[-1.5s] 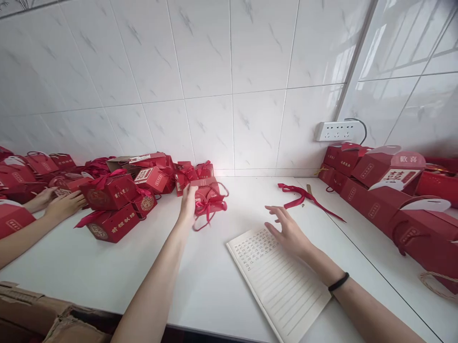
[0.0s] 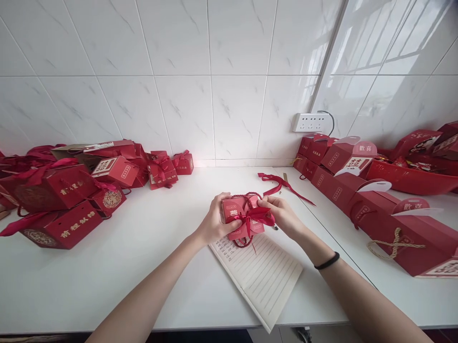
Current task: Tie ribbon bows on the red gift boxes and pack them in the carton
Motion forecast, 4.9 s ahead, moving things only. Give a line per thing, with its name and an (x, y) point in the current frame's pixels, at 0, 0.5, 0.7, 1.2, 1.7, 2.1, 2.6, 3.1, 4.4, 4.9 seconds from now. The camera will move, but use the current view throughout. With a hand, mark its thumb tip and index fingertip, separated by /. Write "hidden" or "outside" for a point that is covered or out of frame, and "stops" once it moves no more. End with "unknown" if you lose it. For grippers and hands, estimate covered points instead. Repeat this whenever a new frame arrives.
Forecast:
left hand: (241, 222)/(231, 197) (240, 216)/(229, 196) (239, 216)/(226, 191) (236, 207)/(230, 191) (241, 213)/(241, 206) (239, 206)/(240, 205) (239, 209)/(240, 209) (241, 211)/(241, 209) (242, 210)/(242, 211) (233, 206)/(229, 207)
right hand: (259, 198)/(265, 209) (272, 213)/(275, 203) (247, 232)/(246, 226) (246, 227)/(242, 230) (241, 230)/(238, 232) (241, 229)/(236, 231) (236, 231)/(232, 234) (238, 246)/(232, 238) (263, 194)/(262, 204) (254, 214)/(261, 207)

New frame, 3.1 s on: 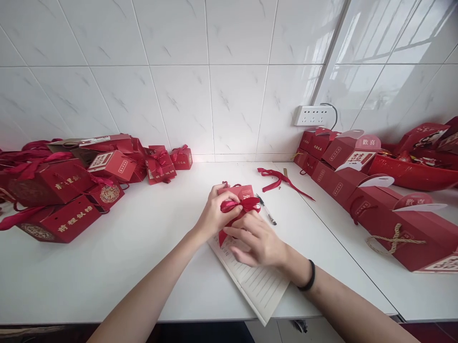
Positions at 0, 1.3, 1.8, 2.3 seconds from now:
left hand: (238, 206)/(238, 205) (239, 205)/(239, 206) (230, 201)/(227, 202) (226, 198)/(221, 202)
right hand: (234, 242)/(229, 233) (261, 189)/(260, 200) (252, 210)/(259, 202) (251, 209)/(255, 202)

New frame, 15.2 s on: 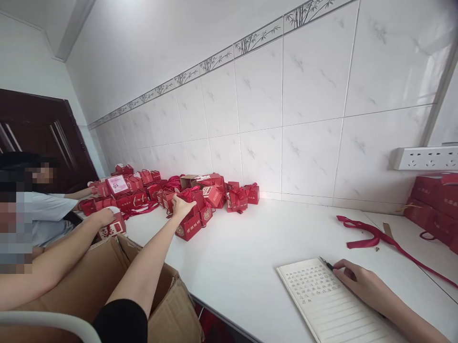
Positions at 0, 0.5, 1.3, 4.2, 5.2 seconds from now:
red hexagonal gift box with gold lettering and bow: (190, 200) (280, 249) (263, 230) hidden hidden
clear pen with black grip: (328, 265) (340, 258) (332, 264) (344, 310) (354, 275)
left hand: (196, 202)/(176, 191) (263, 268)/(262, 220) (249, 220)/(259, 228) unknown
right hand: (333, 268)/(334, 275) (342, 263)/(342, 261) (308, 236)/(310, 247) (325, 314)/(317, 289) (313, 267)/(325, 276)

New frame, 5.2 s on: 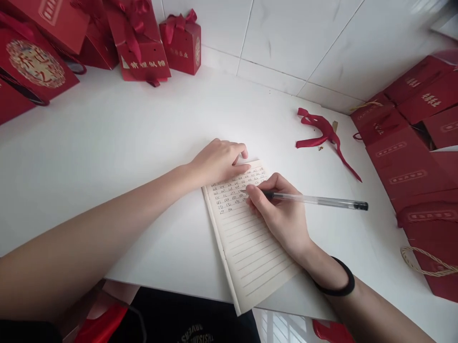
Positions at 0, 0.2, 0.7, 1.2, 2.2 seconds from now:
clear pen with black grip: (308, 199) (303, 211) (302, 203) stops
right hand: (249, 187)/(260, 196) (245, 192)/(258, 205) (247, 194)/(260, 213) (247, 194)/(260, 212) (250, 197)/(265, 211)

